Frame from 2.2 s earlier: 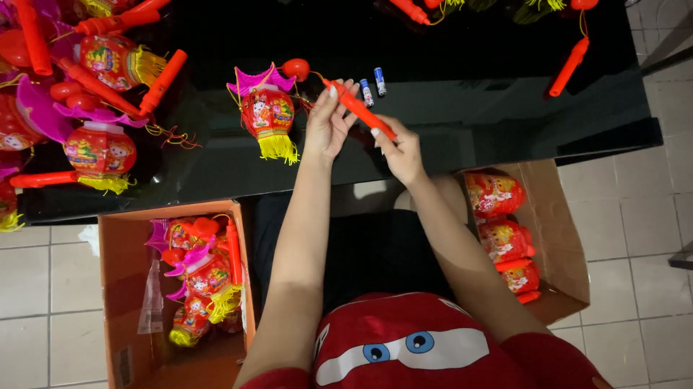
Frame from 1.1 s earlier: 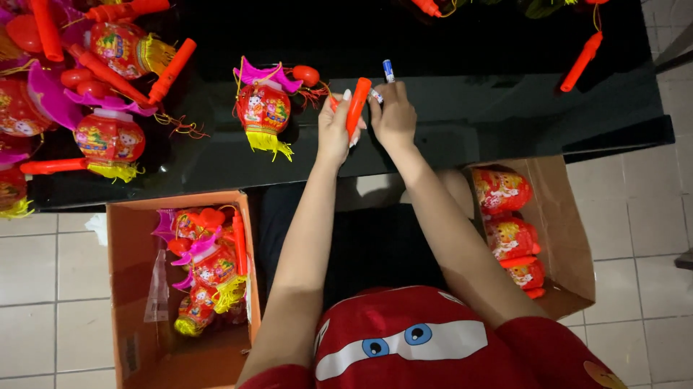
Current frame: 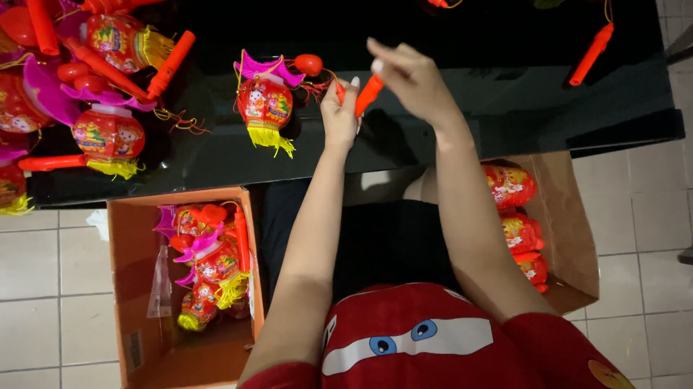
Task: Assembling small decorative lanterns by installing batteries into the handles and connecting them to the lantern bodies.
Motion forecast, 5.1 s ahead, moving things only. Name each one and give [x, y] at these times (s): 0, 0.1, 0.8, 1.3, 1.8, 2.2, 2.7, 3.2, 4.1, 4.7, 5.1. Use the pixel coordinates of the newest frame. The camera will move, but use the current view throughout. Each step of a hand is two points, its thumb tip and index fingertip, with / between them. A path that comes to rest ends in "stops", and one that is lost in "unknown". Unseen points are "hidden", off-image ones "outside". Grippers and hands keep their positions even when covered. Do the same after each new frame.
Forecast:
red tube lantern handle: [367, 96] [366, 96] [367, 94] [363, 92] [387, 90] [368, 104] [333, 90] [333, 89] [340, 98] [359, 87] [361, 95]
blue and white battery: [393, 62] [393, 61] [393, 55] [374, 70] [422, 66] [365, 54] [327, 34] [331, 38] [345, 48] [374, 57] [351, 76]
left hand: [356, 80]/[351, 95] [356, 80]/[350, 95] [355, 81]/[351, 97] [347, 78]/[348, 95] [318, 72]/[329, 72] [314, 69]/[331, 67] [327, 79]/[317, 87] [323, 76]/[319, 83] [337, 83]/[332, 91] [327, 79]/[335, 80] [313, 69]/[323, 53]
right hand: [379, 68]/[372, 41] [385, 45]/[382, 35] [406, 50]/[405, 32] [368, 86]/[385, 39] [389, 90]/[384, 89] [369, 108]/[363, 104] [361, 80]/[354, 68] [333, 40]/[326, 40] [347, 49]/[349, 28] [358, 81]/[357, 66] [361, 103]/[355, 89]

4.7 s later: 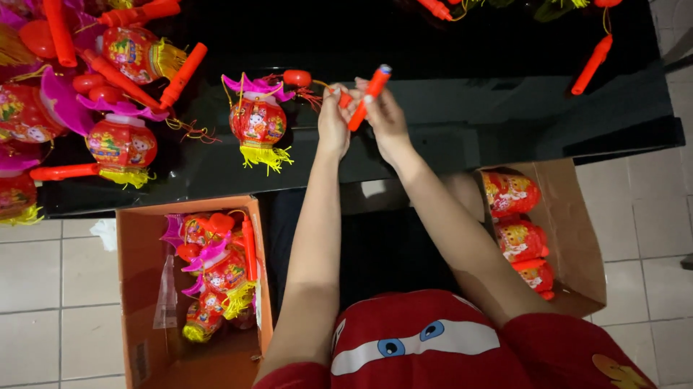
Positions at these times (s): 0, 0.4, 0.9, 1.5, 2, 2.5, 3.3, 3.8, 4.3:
red tube lantern handle: [368, 98] [370, 107] [365, 110] [368, 107] [375, 117] [365, 114] stops
blue and white battery: [384, 70] [362, 88] hidden hidden hidden hidden hidden hidden hidden
left hand: [336, 91]/[343, 92] [324, 81]/[332, 67] [342, 86]/[342, 81] [351, 90]/[354, 77] [357, 96]/[358, 78] [353, 91]/[350, 80] [350, 90]/[354, 77] [349, 90]/[352, 83] [350, 91]/[354, 77]
right hand: [368, 93]/[366, 79] [370, 114]/[364, 101] [360, 116]/[360, 94] [370, 115]/[364, 103] [375, 114]/[366, 118] [358, 119]/[361, 107] [362, 116]/[363, 108] [363, 118]/[358, 114] [368, 112]/[359, 111]

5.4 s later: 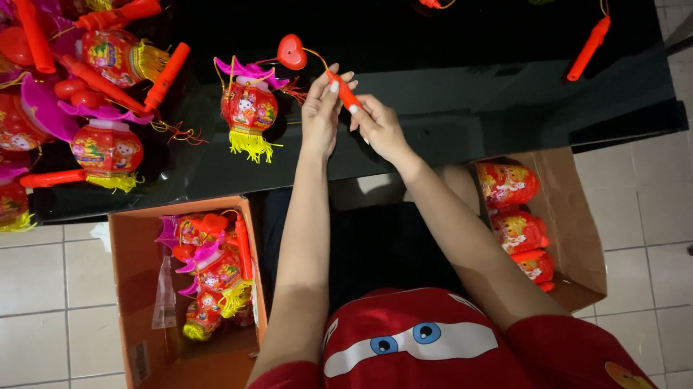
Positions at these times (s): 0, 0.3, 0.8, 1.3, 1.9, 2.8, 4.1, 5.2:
red lantern with pink roof and yellow tassel: [249, 107] [249, 107] [249, 107] [249, 107] [249, 107] [249, 107] [379, 134] [345, 134]
red tube lantern handle: [350, 100] [349, 101] [351, 103] [351, 102] [352, 102] [358, 107] [425, 102] [406, 115]
left hand: [337, 86]/[336, 66] [334, 85]/[338, 68] [336, 84]/[331, 78] [341, 85]/[338, 73] [341, 83]/[334, 76] [349, 91]/[349, 69] [400, 154]/[342, 99] [344, 153]/[321, 116]
right hand: [352, 107]/[346, 104] [351, 109]/[345, 105] [351, 108]/[345, 105] [353, 108]/[346, 103] [356, 107]/[347, 101] [361, 106]/[351, 103] [436, 92]/[395, 103] [421, 100]/[391, 121]

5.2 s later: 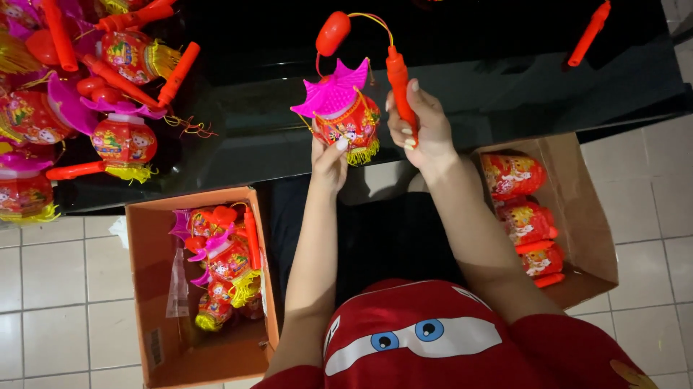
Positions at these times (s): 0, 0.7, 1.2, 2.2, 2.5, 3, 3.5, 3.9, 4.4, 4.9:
red lantern with pink roof and yellow tassel: [344, 119] [346, 121] [369, 113] [393, 92] [393, 99] [389, 102] [408, 117] [417, 122] [359, 126] [340, 97]
red tube lantern handle: [402, 97] [403, 110] [411, 121] [430, 91] [436, 88] [426, 109] [420, 110] [415, 110] [411, 110] [401, 95]
left hand: [345, 140]/[322, 106] [336, 141]/[332, 109] [359, 139]/[347, 100] [340, 141]/[337, 139] [357, 139]/[357, 136] [382, 155]/[376, 131] [355, 145]/[334, 109] [349, 147]/[346, 128] [373, 152]/[342, 109] [351, 101]/[326, 89]
right hand: [415, 81]/[388, 105] [412, 101]/[390, 107] [388, 129]/[379, 90] [409, 111]/[405, 75] [410, 116]/[401, 83] [413, 121]/[396, 85] [442, 116]/[416, 97] [415, 143]/[412, 85] [430, 141]/[397, 96] [407, 86]/[388, 83]

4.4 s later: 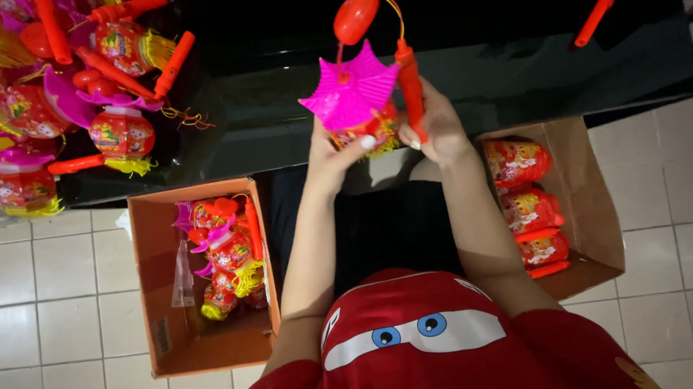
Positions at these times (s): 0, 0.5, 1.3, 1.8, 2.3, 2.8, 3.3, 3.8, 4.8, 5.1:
red lantern with pink roof and yellow tassel: [357, 113] [340, 80] [340, 71] [340, 74] [334, 64] outside stops
red tube lantern handle: [413, 97] [403, 82] [410, 73] [405, 70] [400, 71] [394, 42] [388, 60] [384, 60] [380, 38] [382, 40]
left hand: [374, 141]/[342, 97] [352, 89]/[327, 78] [343, 75]/[321, 62] [340, 72]/[319, 64] [331, 63]/[296, 54] [405, 72]/[397, 69] [384, 40]/[387, 29] [360, 27]/[361, 11] [339, 22]/[344, 11] [343, 24]/[349, 12]
right hand: [432, 128]/[398, 82] [409, 73]/[390, 70] [425, 58]/[391, 60] [414, 59]/[391, 78] [406, 57]/[384, 73] [398, 37]/[378, 46] [389, 58]/[380, 66] [394, 54]/[392, 89] [396, 49]/[402, 38] [398, 51]/[393, 45]

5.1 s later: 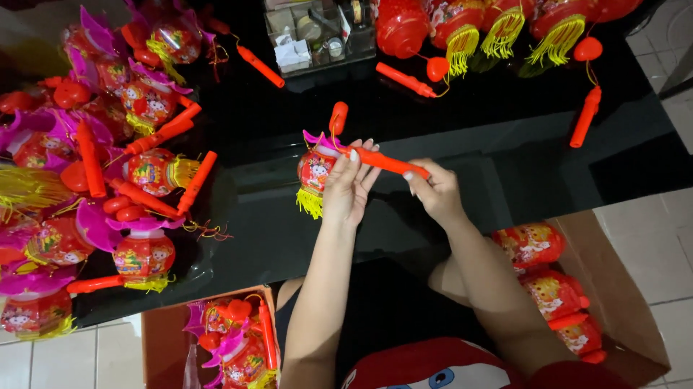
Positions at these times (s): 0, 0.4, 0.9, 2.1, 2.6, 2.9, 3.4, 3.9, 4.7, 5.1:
red tube lantern handle: [392, 164] [388, 166] [396, 166] [379, 191] [365, 156] [411, 126] [416, 142] [376, 165] [392, 142] [388, 139]
blue and white battery: hidden hidden hidden hidden hidden [375, 164] [374, 160] [365, 189] [387, 167] hidden
blue and white battery: hidden hidden hidden [351, 168] [363, 178] [368, 182] [363, 177] [353, 173] [385, 152] [388, 150]
left hand: [355, 154]/[359, 141] [354, 156]/[359, 142] [356, 156]/[361, 143] [337, 154]/[348, 150] [361, 153]/[375, 157] [362, 151]/[376, 153] [354, 149]/[366, 150] [338, 151]/[355, 151] [348, 146]/[358, 144] [366, 148]/[371, 139]
right hand: [407, 172]/[402, 167] [418, 165]/[404, 180] [417, 169]/[407, 162] [383, 202]/[382, 198] [358, 138]/[362, 136] [436, 105]/[421, 107] [406, 117]/[401, 115] [351, 183]/[361, 169] [377, 162]/[383, 148] [381, 155]/[389, 137]

